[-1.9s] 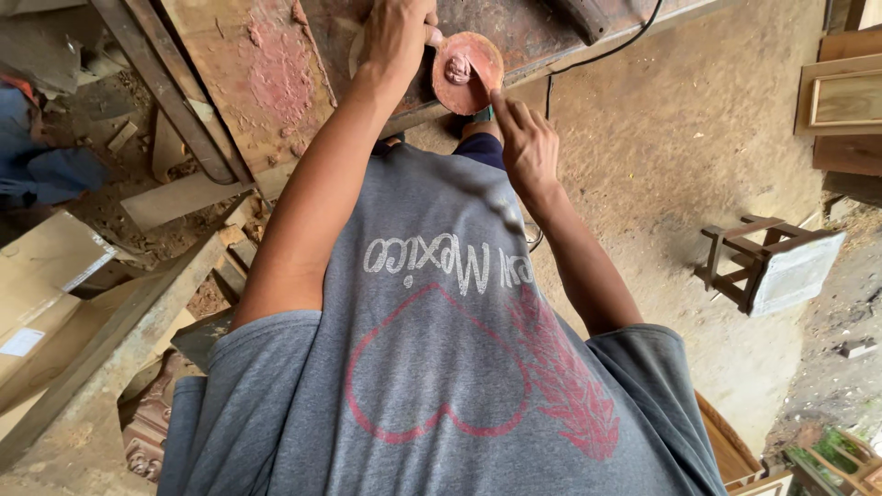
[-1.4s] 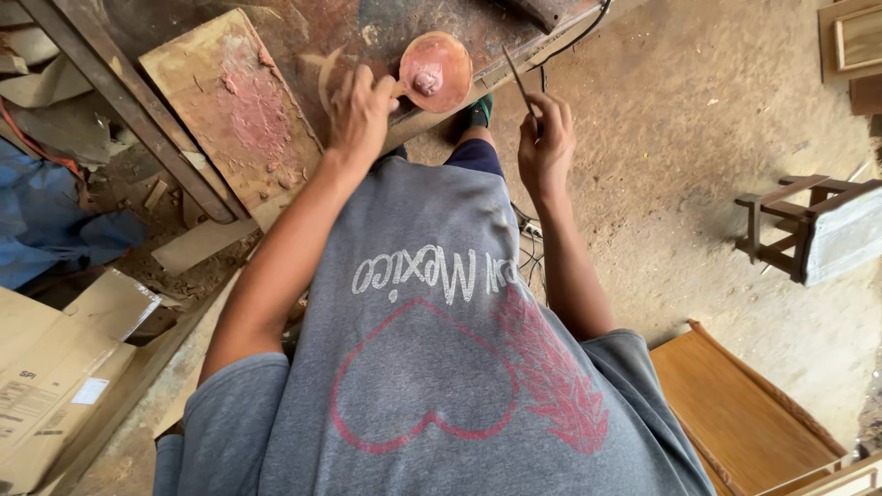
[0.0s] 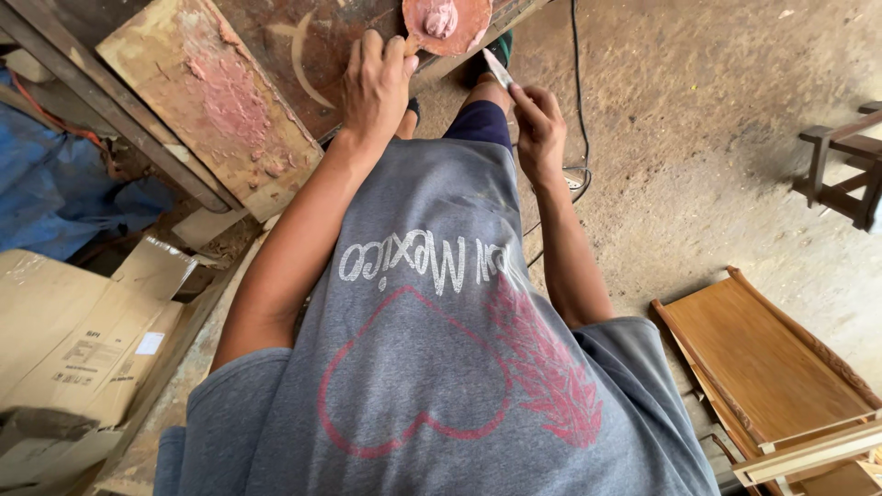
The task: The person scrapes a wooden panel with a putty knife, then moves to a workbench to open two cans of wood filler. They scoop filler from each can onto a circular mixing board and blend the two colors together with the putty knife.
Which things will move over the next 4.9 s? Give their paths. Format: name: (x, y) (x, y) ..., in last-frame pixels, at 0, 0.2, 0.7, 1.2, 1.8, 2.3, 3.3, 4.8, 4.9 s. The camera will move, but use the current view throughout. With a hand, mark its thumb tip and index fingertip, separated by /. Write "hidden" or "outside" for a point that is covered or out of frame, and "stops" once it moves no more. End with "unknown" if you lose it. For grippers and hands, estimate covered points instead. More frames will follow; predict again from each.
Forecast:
putty knife with dark handle: (511, 85) (529, 82) (515, 79) (497, 41) (511, 79) (501, 84) (507, 93) (514, 82) (507, 87)
left hand: (413, 57)/(399, 47) (416, 59)/(401, 52) (420, 58)/(403, 52) (421, 58)/(403, 51) (419, 62)/(404, 55) (419, 61)/(408, 49) (424, 66)/(410, 61) stops
right hand: (521, 105)/(512, 81) (538, 97)/(537, 79) (523, 79)/(519, 63) (509, 52)/(503, 35) (525, 88)/(516, 71) (503, 92)/(504, 75) (511, 110)/(513, 87) (523, 89)/(520, 71) (518, 96)/(516, 77)

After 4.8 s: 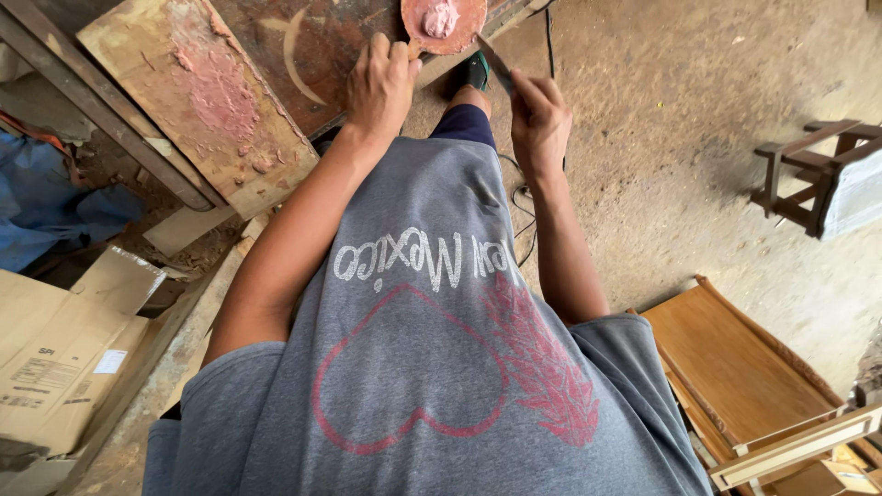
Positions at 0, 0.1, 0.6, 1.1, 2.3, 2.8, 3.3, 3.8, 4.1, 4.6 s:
putty knife with dark handle: (507, 80) (500, 85) (490, 38) (495, 80) (491, 61) (512, 111) (503, 84) (497, 88) (528, 68) (526, 53)
left hand: (419, 60)/(403, 55) (419, 60)/(403, 56) (420, 59)/(403, 54) (419, 63)/(404, 54) (407, 51)/(398, 32) stops
right hand: (515, 88)/(513, 70) (511, 94)/(509, 75) (508, 52)/(497, 37) (521, 91)/(511, 75) (496, 92)/(497, 69) (506, 121)/(522, 96) (503, 100)/(507, 80) (494, 108)/(496, 88) (538, 92)/(538, 74) (535, 71)/(535, 55)

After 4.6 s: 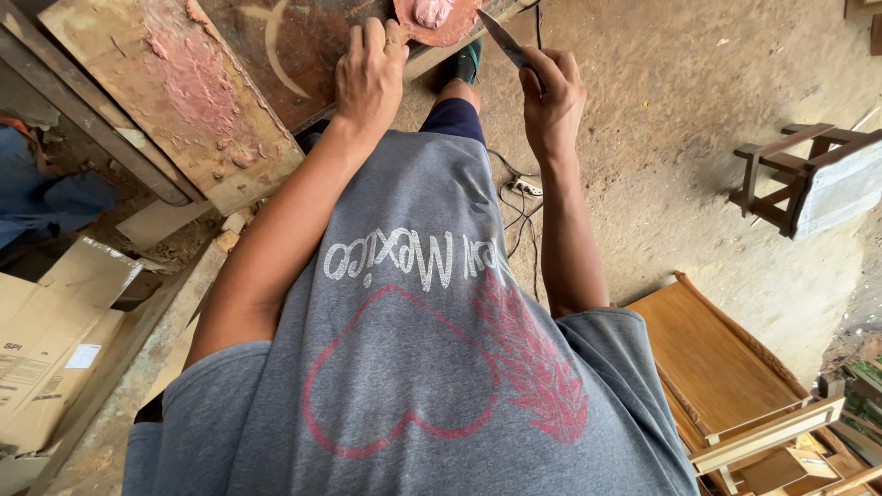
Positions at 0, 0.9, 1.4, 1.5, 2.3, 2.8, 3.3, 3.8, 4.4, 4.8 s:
putty knife with dark handle: (515, 52) (488, 75) (480, 28) (480, 29) (539, 18) outside (524, 47) (468, 164) (435, 223) (452, 211)
round mixing board with handle: (437, 12) (438, 15) (439, 7) (441, 8) outside outside stops
left hand: (406, 44)/(388, 24) (405, 47)/(387, 26) (409, 46)/(390, 20) (409, 45)/(390, 19) (408, 46)/(392, 20) (460, 65)/(468, 27) (389, 162)/(421, 98) (296, 269)/(285, 163) (272, 291)/(247, 173) (306, 286)/(275, 163)
right hand: (524, 71)/(524, 54) (487, 93)/(488, 75) (498, 47)/(489, 31) (502, 50)/(490, 37) (557, 46)/(557, 9) outside (510, 96)/(494, 77) (444, 195)/(425, 163) (415, 231)/(385, 178) (427, 240)/(407, 164)

